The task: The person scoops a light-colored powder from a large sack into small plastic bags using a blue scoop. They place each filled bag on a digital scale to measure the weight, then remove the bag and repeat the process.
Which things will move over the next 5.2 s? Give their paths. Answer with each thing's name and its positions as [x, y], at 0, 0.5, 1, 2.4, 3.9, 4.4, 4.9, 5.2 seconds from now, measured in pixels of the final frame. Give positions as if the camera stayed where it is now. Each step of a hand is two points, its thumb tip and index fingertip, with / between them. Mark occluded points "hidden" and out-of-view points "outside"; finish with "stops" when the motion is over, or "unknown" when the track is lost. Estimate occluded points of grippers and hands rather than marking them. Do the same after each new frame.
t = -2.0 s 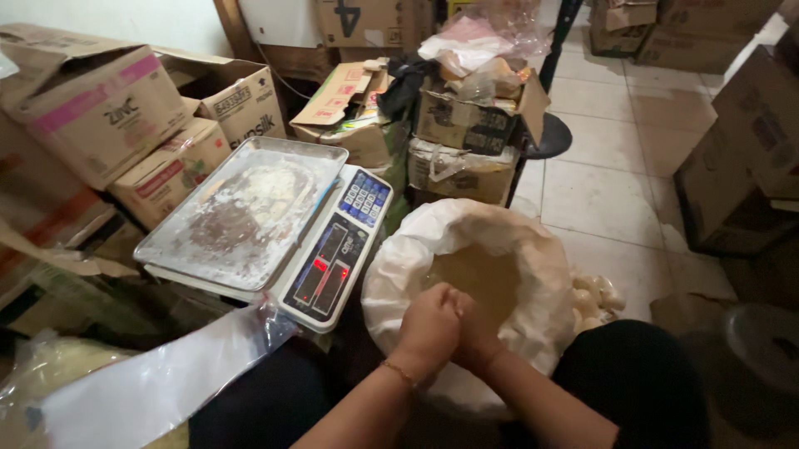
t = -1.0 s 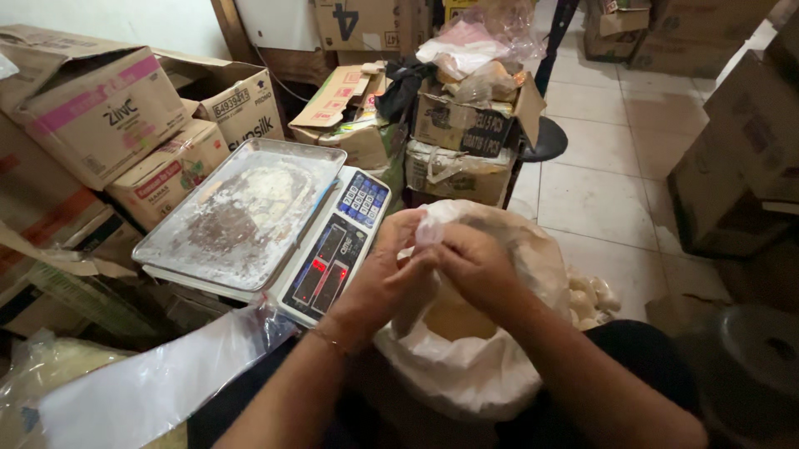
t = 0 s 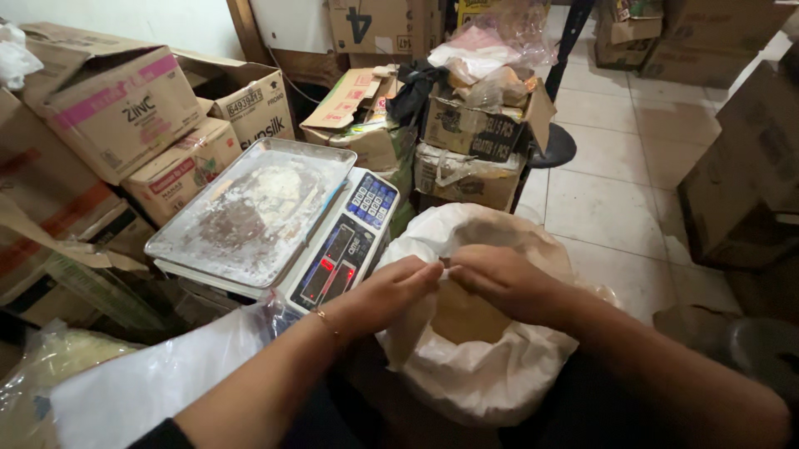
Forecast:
small plastic bag of powder: [407, 331] [471, 194] [458, 303] [436, 354] [428, 370] [447, 347] [472, 335] [532, 271]
left hand: [436, 271]/[437, 290] [455, 181]/[451, 182] [455, 235]/[453, 233] [435, 309]/[428, 303] [432, 313]/[441, 316] [447, 298]/[463, 307] [444, 281]/[459, 275] [467, 294]/[461, 288]
right hand: [455, 276]/[458, 281] [480, 217]/[474, 233] [468, 240]/[451, 234] [442, 319]/[437, 307] [433, 318]/[441, 315] [456, 286]/[469, 282] [471, 332]/[454, 310] [560, 262]/[527, 265]

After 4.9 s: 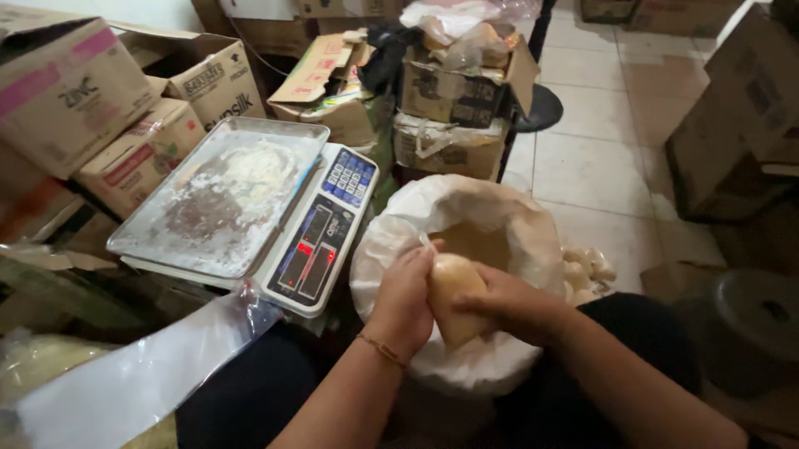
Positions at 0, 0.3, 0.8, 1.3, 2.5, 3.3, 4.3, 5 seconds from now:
small plastic bag of powder: [457, 297] [517, 231] [613, 238] [580, 263] hidden hidden hidden hidden
small clear plastic bag: hidden hidden hidden hidden hidden [247, 299] [383, 215] [413, 253]
left hand: [428, 244]/[444, 237] [452, 257]/[447, 251] [464, 283]/[458, 279] [464, 289]/[460, 284] [188, 285]/[191, 266] [180, 295]/[183, 279] [361, 284]/[371, 277] [378, 260]/[380, 265]
right hand: [455, 294]/[439, 273] [546, 220]/[513, 225] [627, 234]/[629, 244] [596, 266]/[598, 257] [285, 282]/[264, 285] [262, 278]/[264, 280] [415, 166]/[407, 173] [444, 233]/[454, 219]

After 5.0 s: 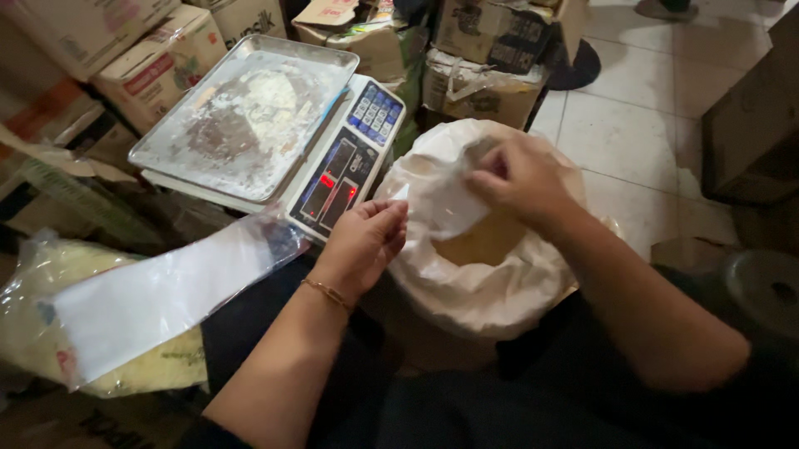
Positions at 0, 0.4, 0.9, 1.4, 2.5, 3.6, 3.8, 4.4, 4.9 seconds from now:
small clear plastic bag: [439, 200] [442, 222] [423, 214] [440, 216] [442, 228] [441, 226] [442, 227] [445, 219] [462, 213]
clear plastic scoop cup: hidden hidden hidden hidden hidden hidden hidden [467, 223] [506, 194]
left hand: [402, 204]/[402, 209] [432, 189]/[428, 200] [415, 200]/[404, 207] [419, 213]/[434, 202] [422, 231]/[436, 220] [420, 231]/[433, 220] [422, 232]/[436, 220] [423, 223]/[434, 207] [444, 217]/[450, 201]
right hand: [475, 180]/[485, 166] [442, 202]/[440, 191] [451, 223]/[438, 221] [486, 187]/[475, 185] [447, 232]/[439, 223] [506, 244]/[498, 227] [484, 249]/[475, 232] [470, 239]/[468, 219] [533, 217]/[527, 182]

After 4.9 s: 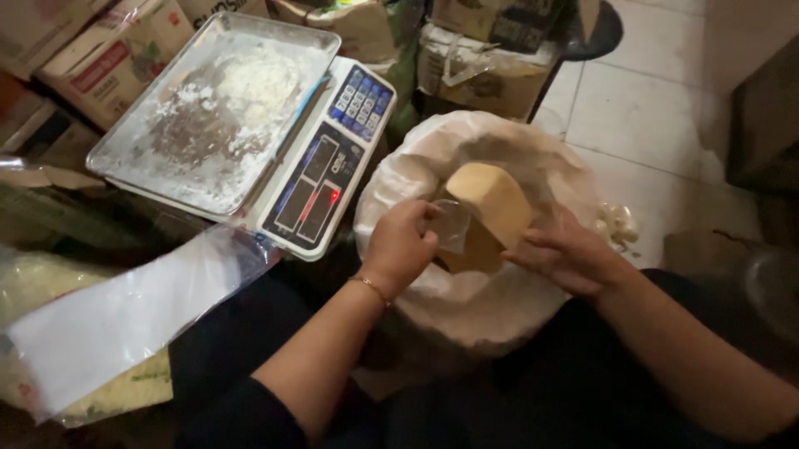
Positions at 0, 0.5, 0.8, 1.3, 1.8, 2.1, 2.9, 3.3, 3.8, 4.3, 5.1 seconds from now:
small clear plastic bag: [449, 227] [478, 242] [481, 257] [488, 258] [466, 238] [434, 252] [426, 231] [434, 231] [448, 239] stops
clear plastic scoop cup: [499, 206] [544, 208] [547, 192] [548, 163] [531, 172] [472, 211] [460, 220] [454, 223] [525, 201] [517, 201] [500, 196]
left hand: [430, 231]/[436, 213] [463, 213]/[464, 195] [483, 207]/[476, 185] [486, 201]/[484, 178] [451, 200]/[453, 181] [417, 238]/[426, 211] [416, 251]/[428, 225] [419, 245]/[431, 215] [432, 234]/[444, 210] [447, 225]/[456, 206] [441, 217]/[453, 203]
right hand: [528, 236]/[524, 190] [570, 237]/[583, 177] [575, 213]/[588, 150] [573, 185]/[586, 92] [559, 193]/[585, 129] [489, 242]/[498, 193] [458, 263]/[459, 240] [479, 239]/[482, 221] [552, 221]/[562, 177] [544, 231]/[549, 156] [507, 235]/[502, 163]

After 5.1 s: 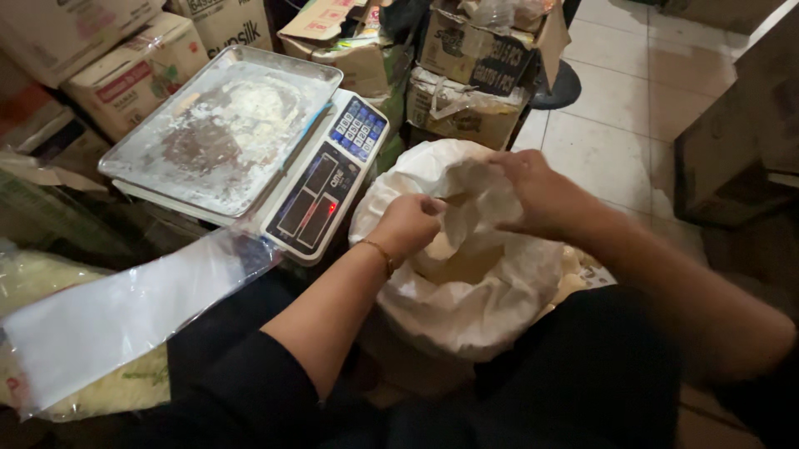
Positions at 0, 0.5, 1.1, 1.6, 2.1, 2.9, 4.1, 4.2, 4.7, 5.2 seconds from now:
small clear plastic bag: [442, 237] [442, 229] [314, 107] [198, 101] [228, 123] [233, 141] stops
left hand: [433, 221]/[443, 210] [443, 181]/[447, 173] [353, 154]/[305, 116] [208, 147]/[177, 94] [207, 157]/[196, 112] [322, 176]/[304, 134] [391, 288]/[384, 244] [391, 286]/[384, 243] [392, 284]/[385, 242] [393, 278]/[384, 238]
right hand: [491, 230]/[485, 169] [440, 200]/[448, 201] [302, 31]/[320, 57] [224, 49]/[239, 81] [269, 98]/[271, 119] [407, 158]/[406, 169] [439, 294]/[444, 295] [437, 295]/[443, 296] stops

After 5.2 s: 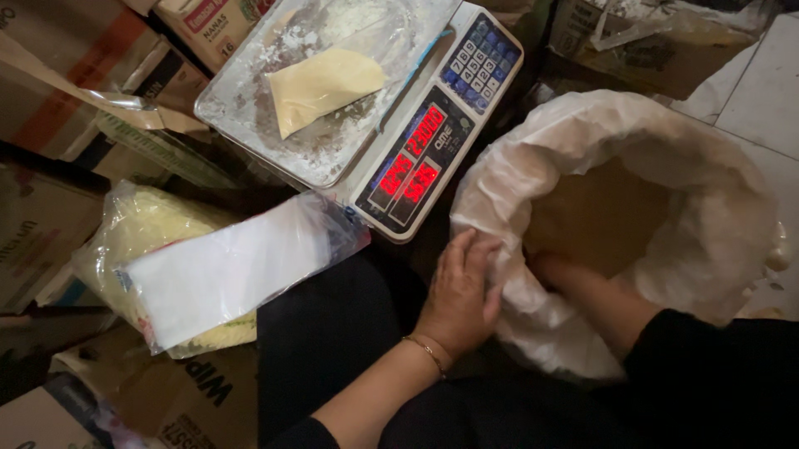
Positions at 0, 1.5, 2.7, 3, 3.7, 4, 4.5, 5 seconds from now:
blue scoop: hidden [587, 134] [411, 36] [505, 53] [565, 242] [542, 253] hidden hidden
left hand: [498, 287]/[495, 238] [476, 278]/[468, 237] [458, 269]/[445, 231] [460, 266]/[452, 231] [473, 279]/[469, 245] [475, 289]/[479, 269] [467, 293]/[471, 275] [449, 277]/[449, 260]
right hand: [529, 271]/[537, 274] [659, 163]/[653, 190] [462, 27]/[467, 52] [571, 59]/[561, 86] [605, 254]/[616, 255] [559, 278]/[585, 272] [555, 216]/[563, 214] [411, 77]/[410, 46]

